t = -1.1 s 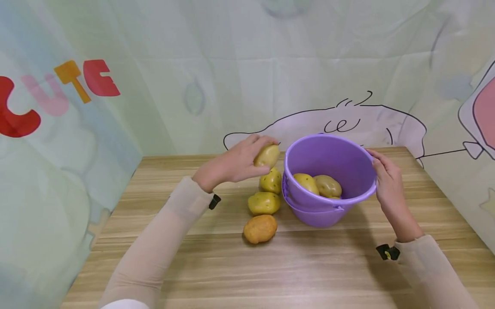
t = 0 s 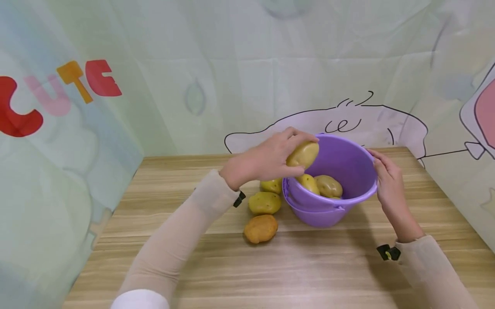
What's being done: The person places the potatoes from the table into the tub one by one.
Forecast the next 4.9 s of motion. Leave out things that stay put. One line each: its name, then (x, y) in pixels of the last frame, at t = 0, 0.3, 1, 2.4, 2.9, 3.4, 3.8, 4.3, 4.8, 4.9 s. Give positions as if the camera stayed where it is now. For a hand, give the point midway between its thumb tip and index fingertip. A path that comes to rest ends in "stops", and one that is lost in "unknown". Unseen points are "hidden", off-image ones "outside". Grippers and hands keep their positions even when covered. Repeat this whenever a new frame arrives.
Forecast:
pale tan potato: (302, 155) (315, 161) (331, 173) (339, 184) stops
left hand: (300, 155) (312, 159) (328, 174) (302, 166) (288, 165) (275, 172) (268, 180) (265, 199) (266, 214) (266, 215)

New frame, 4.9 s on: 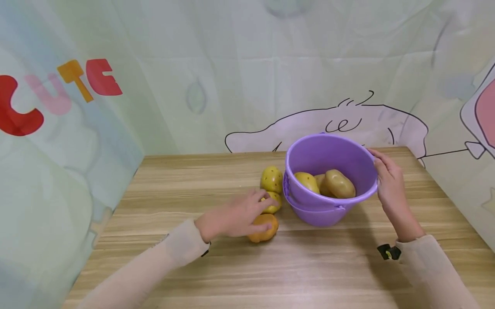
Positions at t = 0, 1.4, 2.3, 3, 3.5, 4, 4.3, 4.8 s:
orange potato: (263, 228) (265, 229) (267, 230) (267, 226) (266, 220) (267, 206) (268, 196) (278, 185)
left hand: (266, 214) (263, 228) (264, 230) (264, 226) (263, 219) (262, 206) (264, 195) (275, 183)

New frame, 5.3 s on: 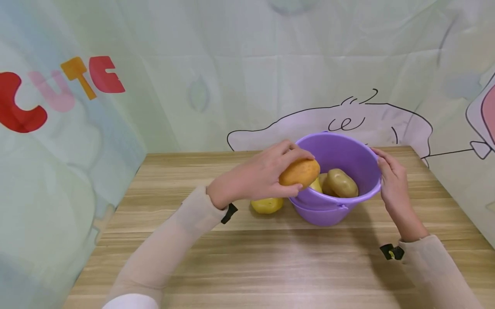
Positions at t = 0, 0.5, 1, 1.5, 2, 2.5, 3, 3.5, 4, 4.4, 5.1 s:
orange potato: (300, 173) (311, 169) (319, 167) (327, 169) (331, 179) (337, 189) stops
left hand: (295, 173) (307, 168) (314, 166) (323, 168) (328, 172) (322, 171) (309, 169) (299, 166) (281, 166) (273, 167) (270, 182)

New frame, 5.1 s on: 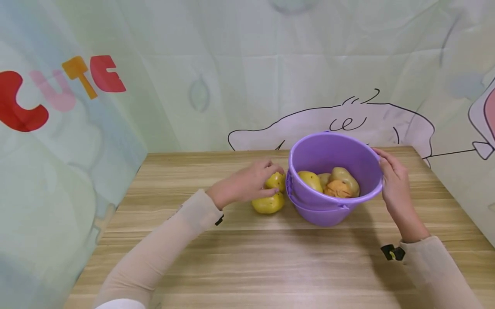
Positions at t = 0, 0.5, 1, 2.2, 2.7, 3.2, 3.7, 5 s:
left hand: (271, 182) (272, 190) (271, 198) stops

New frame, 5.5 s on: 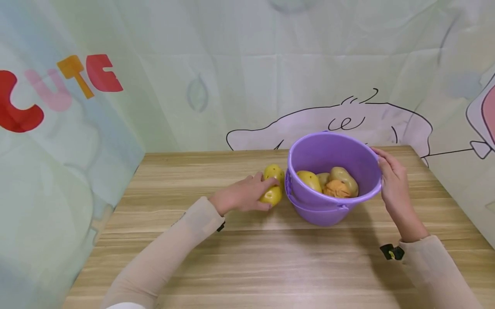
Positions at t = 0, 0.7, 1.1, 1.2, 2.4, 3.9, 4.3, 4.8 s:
yellow potato: (270, 195) (270, 188) (271, 182) (271, 180) (271, 161) (301, 154) (309, 155) (315, 159)
left hand: (267, 196) (267, 189) (266, 183) (266, 182) (267, 161) (295, 155) (303, 155) (311, 158)

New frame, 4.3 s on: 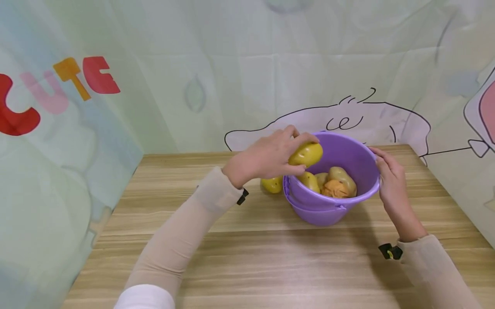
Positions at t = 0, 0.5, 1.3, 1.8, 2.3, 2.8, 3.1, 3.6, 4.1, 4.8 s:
yellow potato: (306, 155) (313, 159) (318, 169) stops
left hand: (301, 156) (308, 159) (304, 155) (295, 152) (284, 151) (272, 153) (269, 154) (266, 156) (265, 160) (268, 170)

